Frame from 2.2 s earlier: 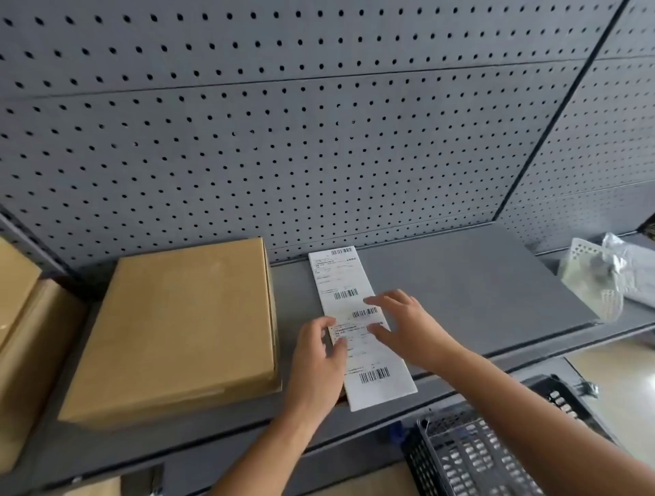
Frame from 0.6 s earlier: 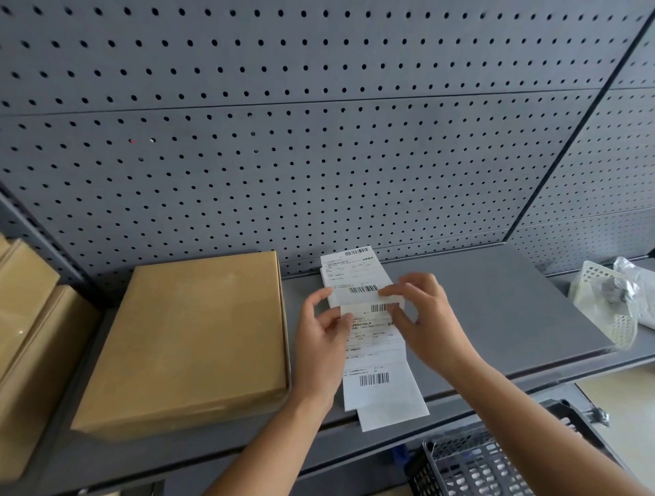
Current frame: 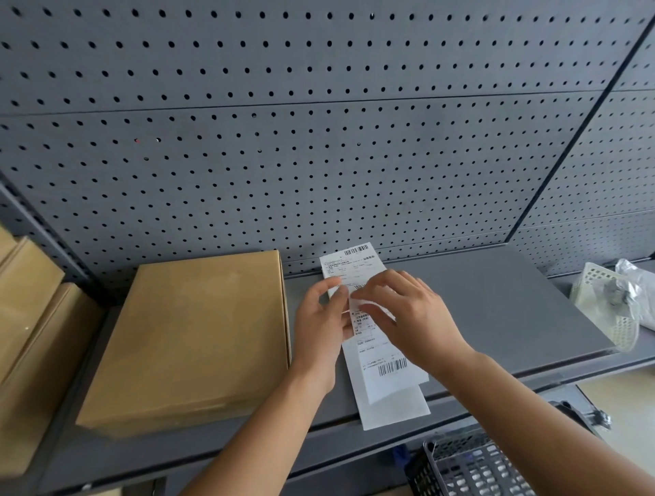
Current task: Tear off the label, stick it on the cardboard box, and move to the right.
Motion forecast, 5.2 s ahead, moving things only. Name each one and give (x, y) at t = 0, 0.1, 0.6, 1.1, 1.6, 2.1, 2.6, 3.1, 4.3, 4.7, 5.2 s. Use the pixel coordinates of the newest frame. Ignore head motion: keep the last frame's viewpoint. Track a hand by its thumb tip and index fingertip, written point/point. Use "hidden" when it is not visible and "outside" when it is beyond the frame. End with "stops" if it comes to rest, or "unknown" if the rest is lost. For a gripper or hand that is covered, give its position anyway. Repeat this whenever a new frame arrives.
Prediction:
white shipping label: (386, 350) (384, 347) (380, 342) (365, 321) (386, 298) (407, 284) (404, 302) (312, 301) (189, 311) (194, 319) (198, 322)
white shipping label: (352, 268) (352, 268) (355, 269) (367, 269) (360, 273) (352, 270) (345, 280) hidden (338, 296) stops
white label backing strip: (362, 312) (361, 312) (361, 312) (361, 309) (355, 305) (351, 306) (340, 298) (363, 328) stops
left hand: (343, 288)/(346, 277) (344, 288)/(344, 275) (349, 292)/(346, 274) (347, 295)/(354, 285) (351, 302)/(357, 298) (343, 313)/(353, 313) (334, 339)/(354, 332) (233, 266)/(287, 277) (151, 297)/(163, 300) (162, 308)/(160, 321) (166, 312)/(158, 326)
right hand: (367, 304)/(359, 296) (367, 302)/(360, 296) (371, 299)/(367, 301) (404, 294)/(398, 295) (452, 275)/(439, 274) (495, 260)/(484, 264) (443, 250)/(433, 245) (346, 236)/(331, 231) (225, 287)/(223, 302) (226, 294)/(228, 307) (229, 301)/(235, 309)

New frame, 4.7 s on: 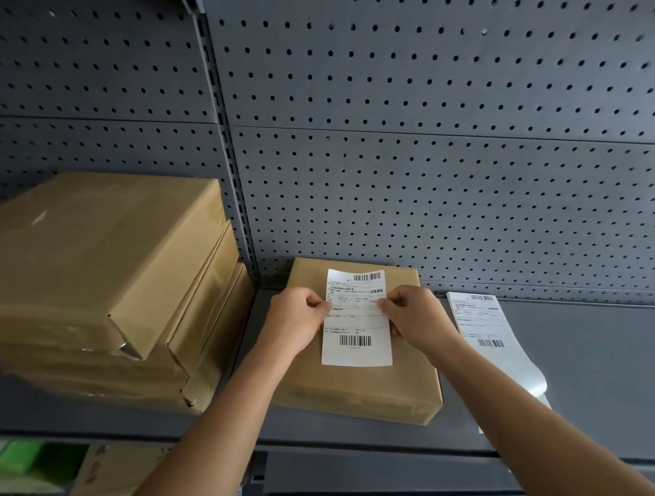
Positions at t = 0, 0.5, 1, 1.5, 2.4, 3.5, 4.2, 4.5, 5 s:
white shipping label: (356, 317) (355, 320) (355, 324) (352, 324) (354, 321) (358, 328) (358, 328) (358, 328) (428, 319)
flat brown cardboard box: (355, 340) (355, 340) (355, 340) (355, 340) (355, 340) (355, 340) (355, 340) (353, 343) (415, 330)
left hand: (328, 301)/(325, 312) (327, 305)/(318, 316) (332, 298)/(327, 292) (350, 305)/(350, 276) (348, 335)/(348, 298) (334, 389)/(340, 332) (295, 347)/(275, 320) (297, 343)/(294, 339) (359, 340)/(359, 326)
right hand: (383, 300)/(384, 313) (382, 307)/(386, 316) (388, 306)/(396, 301) (359, 310)/(356, 288) (359, 339)/(355, 304) (364, 400)/(364, 357) (428, 366)/(441, 331) (412, 360)/(411, 347) (499, 350)/(487, 333)

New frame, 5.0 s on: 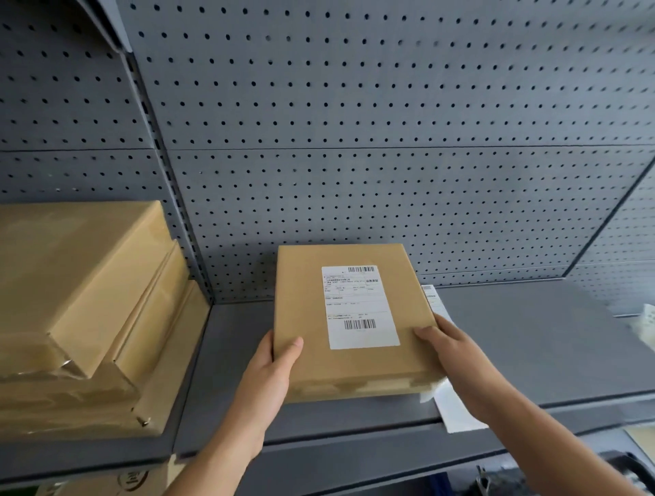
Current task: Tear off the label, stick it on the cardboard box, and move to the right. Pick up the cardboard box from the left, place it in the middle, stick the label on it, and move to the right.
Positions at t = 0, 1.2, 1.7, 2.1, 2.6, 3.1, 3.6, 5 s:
white shipping label: (358, 306) (590, 305) (583, 310) stops
flat brown cardboard box: (356, 320) (582, 321) (578, 325) stops
brown cardboard box with scuffs: (67, 284) (67, 284) (67, 284) (67, 284) (67, 284) (67, 284) (67, 284) (334, 291)
left hand: (301, 333)/(302, 322) (558, 332)/(533, 333) (560, 338)/(530, 337) (541, 305)/(498, 292) (400, 209)/(372, 187) (52, 190)/(29, 174) outside (270, 303)/(267, 289)
right hand: (424, 326)/(414, 314) outside/(651, 315) (650, 333)/(639, 322) outside (488, 227)/(480, 212) (283, 185)/(276, 170) (131, 223)/(151, 207) (396, 269)/(388, 257)

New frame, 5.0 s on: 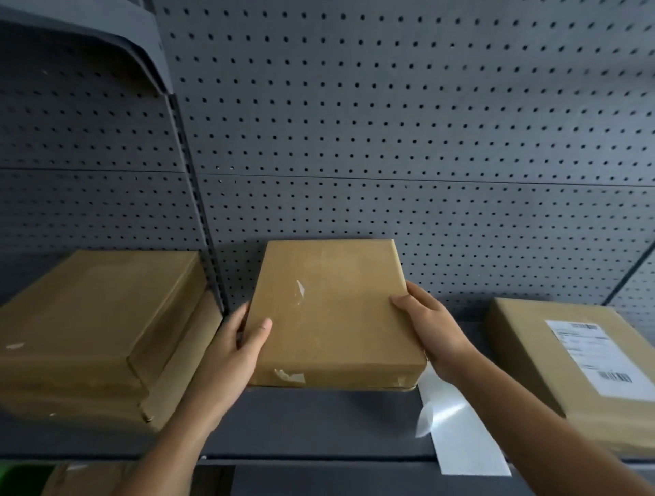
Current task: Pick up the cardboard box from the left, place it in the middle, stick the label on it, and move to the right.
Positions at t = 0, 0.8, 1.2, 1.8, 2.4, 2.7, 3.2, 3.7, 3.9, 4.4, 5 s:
white shipping label: (427, 340) (427, 340) (427, 340) (427, 340) (439, 330) (448, 321) (446, 319) (438, 312) (439, 312) (453, 302) (462, 297)
white label backing strip: (438, 399) (438, 399) (438, 399) (444, 378) (476, 380) (479, 370) (472, 354) (462, 358) (464, 357) (476, 348) (489, 348)
brown cardboard box with scuffs: (333, 313) (321, 356) stops
left hand: (270, 319)/(269, 305) (265, 357)/(250, 342) (270, 353)/(249, 337) (421, 350)/(418, 332) (448, 354)/(433, 350) (446, 351)/(433, 336) (451, 343)/(437, 326) (447, 341)/(436, 326) (445, 344)/(434, 327) (448, 357)/(440, 340) (450, 314)/(454, 326)
right hand: (396, 297)/(390, 284) (374, 345)/(374, 333) (404, 345)/(402, 337) (461, 386)/(468, 371) (489, 362)/(484, 339) (496, 354)/(491, 330) (488, 342)/(481, 335) (454, 335)/(452, 334) (463, 326)/(461, 327) (488, 284)/(485, 288) (504, 274)/(497, 278)

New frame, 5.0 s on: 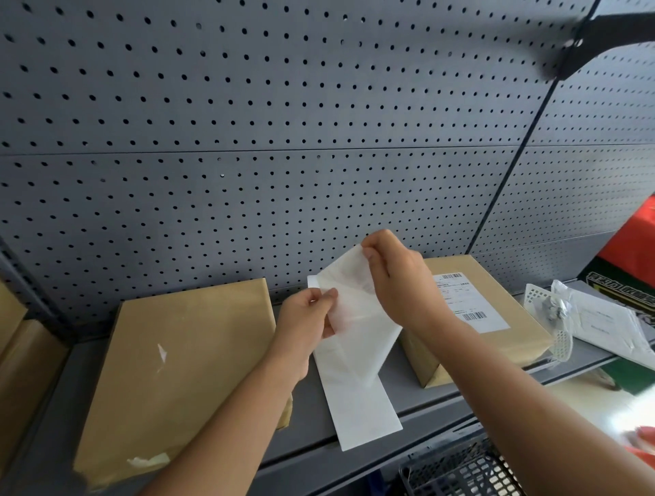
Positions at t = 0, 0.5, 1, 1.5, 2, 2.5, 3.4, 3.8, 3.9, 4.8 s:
white shipping label: (348, 270) (367, 239) (381, 221) (329, 276) (273, 285) (209, 315) (200, 341) (203, 346) (203, 347) (202, 354)
white label backing strip: (360, 327) (355, 335) (347, 341) (328, 340) stops
left hand: (333, 292)/(339, 303) (333, 314)/(336, 322) (332, 318)/(337, 326) (287, 273)/(312, 298) (245, 295)/(253, 295) (159, 317)/(167, 319) (156, 340)/(155, 343) (164, 342)/(158, 349) (164, 344)/(158, 352) (181, 331)/(180, 299)
right hand: (373, 245)/(368, 249) (413, 193)/(401, 198) (424, 187)/(411, 190) (355, 256)/(348, 257) (259, 330)/(247, 321) (245, 299)/(239, 310) (226, 325)/(228, 336) (230, 333)/(231, 340) (230, 333)/(232, 339) (196, 334)/(190, 310)

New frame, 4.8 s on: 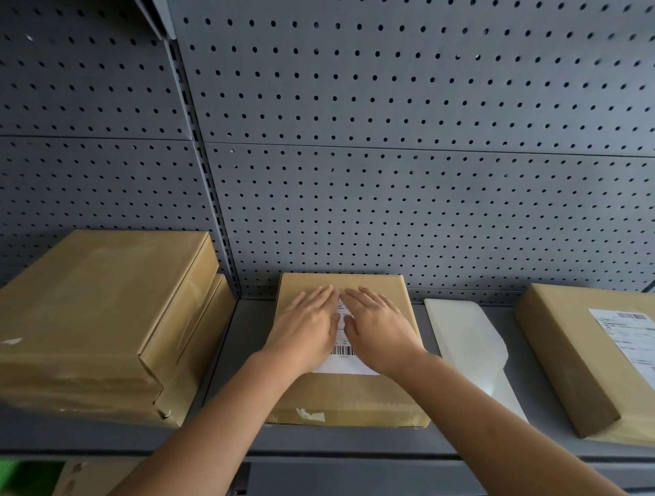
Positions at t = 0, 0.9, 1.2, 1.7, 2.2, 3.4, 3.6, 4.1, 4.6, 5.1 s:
white shipping label: (343, 334) (342, 332) (340, 332) (344, 334) (344, 332) (364, 326) (404, 306) (636, 287) outside outside
brown cardboard box with scuffs: (344, 349) (344, 349) (344, 349) (344, 349) (344, 349) (364, 345) (402, 327) (621, 310) outside outside
left hand: (338, 310)/(336, 281) (332, 326)/(332, 294) (334, 339)/(333, 304) (325, 342)/(322, 305) (337, 391)/(337, 341) (302, 365)/(301, 356) (340, 348)/(331, 340) (574, 330)/(531, 323) outside/(622, 343) outside/(622, 349)
right hand: (349, 316)/(342, 292) (344, 333)/(344, 306) (348, 346)/(344, 315) (367, 346)/(367, 315) (345, 397)/(345, 361) (445, 371)/(431, 359) (500, 355)/(486, 340) outside outside outside

